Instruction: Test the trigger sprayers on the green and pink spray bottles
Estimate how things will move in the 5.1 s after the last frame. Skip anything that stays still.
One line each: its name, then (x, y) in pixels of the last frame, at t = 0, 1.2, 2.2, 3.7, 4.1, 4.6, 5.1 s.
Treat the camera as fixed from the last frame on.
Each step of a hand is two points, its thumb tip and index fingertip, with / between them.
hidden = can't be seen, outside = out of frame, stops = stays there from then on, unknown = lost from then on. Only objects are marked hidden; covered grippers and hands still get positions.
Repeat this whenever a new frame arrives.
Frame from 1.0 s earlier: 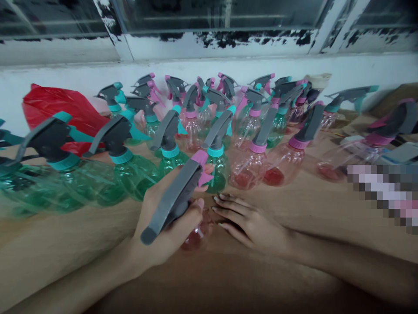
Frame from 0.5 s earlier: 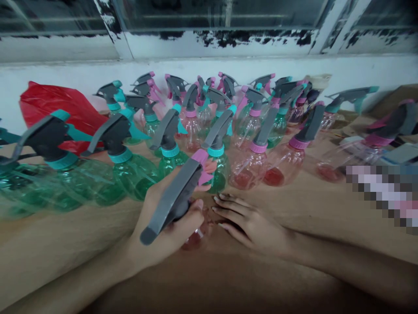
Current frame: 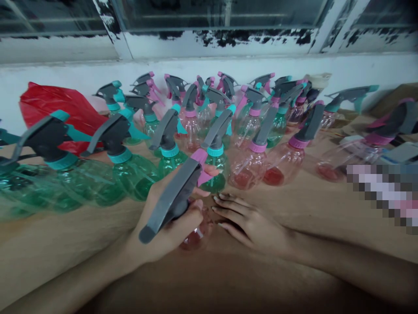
pink spray bottle with grey trigger head: (185, 213) (185, 215) (187, 214) (337, 149) (326, 142) stops
left hand: (201, 201)/(222, 184) (200, 204)/(212, 193) (200, 199)/(202, 208) (288, 227)/(303, 213) (288, 224)/(302, 211) (290, 224)/(305, 212) (298, 224)/(314, 218)
right hand: (224, 226)/(213, 210) (224, 226)/(213, 211) (223, 231)/(211, 210) (329, 164)/(344, 140) (319, 157)/(330, 136) (392, 135)/(410, 121) (376, 150)/(380, 142)

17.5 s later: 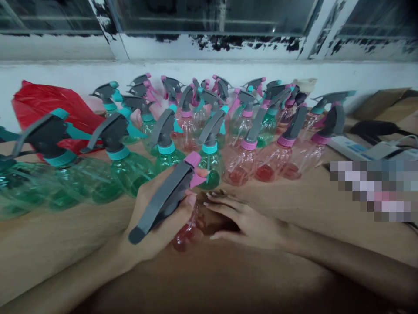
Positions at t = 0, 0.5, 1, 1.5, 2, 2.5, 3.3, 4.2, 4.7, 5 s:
pink spray bottle with grey trigger head: (177, 212) (214, 214) (295, 223) (386, 166) (359, 140) (356, 136) (345, 148) stops
left hand: (192, 196)/(200, 179) (225, 197)/(232, 178) unknown
right hand: (216, 241)/(206, 204) (219, 270)/(215, 205) (276, 264)/(273, 215) (356, 191)/(360, 163) (343, 156)/(346, 140) (340, 155)/(357, 127) (115, 294)/(103, 241) outside outside outside/(66, 244)

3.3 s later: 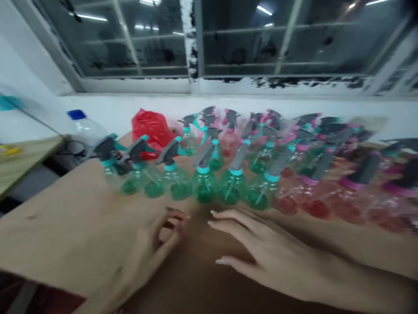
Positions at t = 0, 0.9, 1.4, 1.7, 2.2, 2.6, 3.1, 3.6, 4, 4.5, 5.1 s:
green spray bottle with grey trigger head: (115, 169) (101, 183) (91, 241) (172, 247) (261, 235) (274, 231) (275, 226) stops
left hand: (180, 225)/(183, 219) (113, 184)/(106, 174) (118, 249)/(108, 230) (190, 253)/(184, 209) (268, 226)/(275, 209) (264, 222)/(284, 212) (266, 225)/(283, 215) unknown
right hand: (225, 261)/(213, 224) (115, 223)/(114, 193) (117, 259)/(118, 214) (182, 278)/(180, 219) (251, 288)/(239, 217) (269, 265)/(256, 220) (268, 254)/(256, 222) (266, 250)/(255, 224) (266, 245)/(254, 224) stops

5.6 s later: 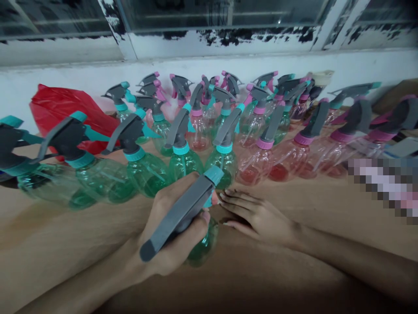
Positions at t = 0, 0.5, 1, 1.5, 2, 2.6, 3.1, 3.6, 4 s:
left hand: (207, 212)/(219, 205) (209, 206)/(228, 184) (210, 202)/(226, 183) (209, 204)/(227, 191) (207, 206)/(220, 193) (207, 203)/(222, 180) (208, 203)/(222, 182) (204, 208)/(220, 203) (203, 208)/(219, 197)

